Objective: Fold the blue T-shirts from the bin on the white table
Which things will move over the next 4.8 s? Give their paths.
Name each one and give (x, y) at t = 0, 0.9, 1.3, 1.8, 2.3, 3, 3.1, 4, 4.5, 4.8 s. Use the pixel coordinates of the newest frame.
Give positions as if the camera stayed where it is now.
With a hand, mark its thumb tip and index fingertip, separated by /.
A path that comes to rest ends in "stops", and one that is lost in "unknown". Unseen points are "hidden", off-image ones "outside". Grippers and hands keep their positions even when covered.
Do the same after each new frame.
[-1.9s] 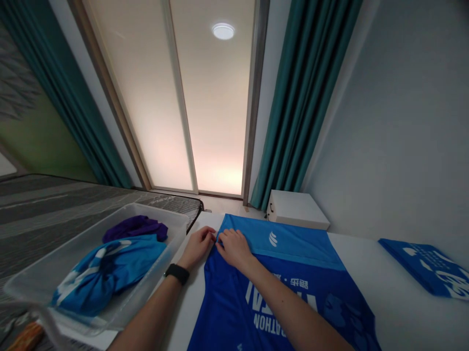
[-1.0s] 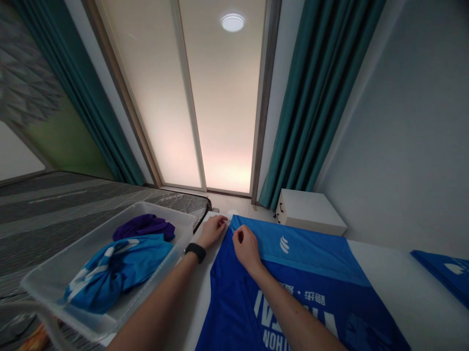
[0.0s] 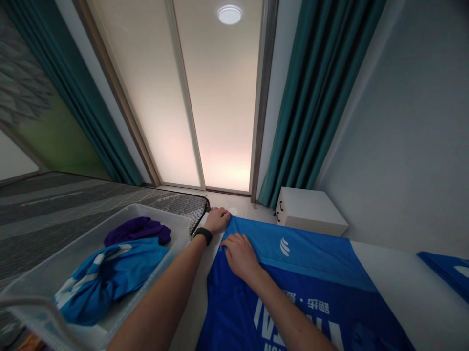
blue marathon T-shirt: (297, 297) (297, 298) (298, 299) (297, 300) (287, 303) (284, 312) (288, 313) (291, 308) stops
left hand: (230, 214)/(231, 219) (232, 215)/(231, 218) (231, 215)/(231, 218) (232, 215)/(231, 218) (232, 216)/(232, 218) (247, 223)/(250, 217) (262, 229)/(266, 224) (344, 236)/(352, 239) (350, 238)/(350, 241) (349, 238)/(348, 238)
right hand: (229, 247)/(222, 248) (222, 249)/(222, 249) (221, 246)/(222, 249) (223, 251)/(220, 254) (257, 249)/(248, 243) (289, 261)/(280, 244) (304, 263)/(294, 248) (373, 279)/(375, 285) (381, 281)/(379, 288) (381, 283)/(374, 279)

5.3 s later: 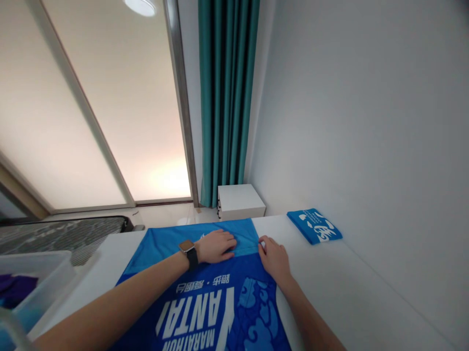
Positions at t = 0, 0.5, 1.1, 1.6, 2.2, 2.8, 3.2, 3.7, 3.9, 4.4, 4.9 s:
blue marathon T-shirt: (198, 300) (202, 298) (202, 300) (198, 300) (202, 299) (204, 297) (203, 295) (199, 295) (198, 297) (193, 313) outside
left hand: (234, 255)/(232, 252) (216, 259)/(216, 260) (197, 255)/(196, 257) (141, 228)/(144, 230) (148, 229)/(150, 231) (147, 231)/(149, 232) (148, 227)/(148, 227) (139, 222)/(141, 221) (138, 220)/(142, 219) (123, 225)/(124, 227) (77, 328)/(84, 325)
right hand: (262, 244)/(258, 244) (261, 245)/(259, 244) (260, 246)/(259, 247) (261, 239)/(260, 236) (249, 221)/(251, 220) (250, 221)/(249, 221) (251, 218)/(250, 217) (250, 212)/(250, 209) (249, 211)/(249, 208) (255, 215)/(254, 212) (268, 276)/(268, 274)

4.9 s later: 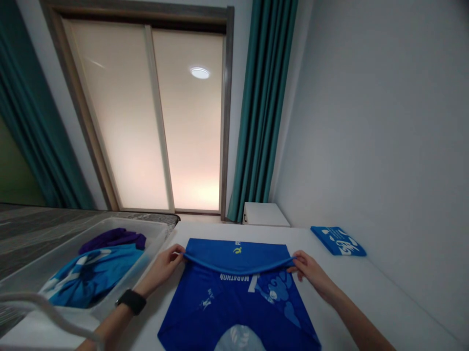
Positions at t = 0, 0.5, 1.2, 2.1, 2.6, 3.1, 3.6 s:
left hand: (187, 254)/(185, 257) (189, 266)/(190, 268) (185, 267)/(188, 270) (178, 257)/(183, 254) (176, 256)/(179, 253) (191, 244)/(195, 238) (190, 241)/(194, 239)
right hand: (292, 259)/(292, 260) (292, 271)/(289, 270) (295, 277)/(288, 276) (186, 273)/(189, 268) (199, 244)/(199, 248) (204, 238)/(204, 240) (189, 268)/(187, 268)

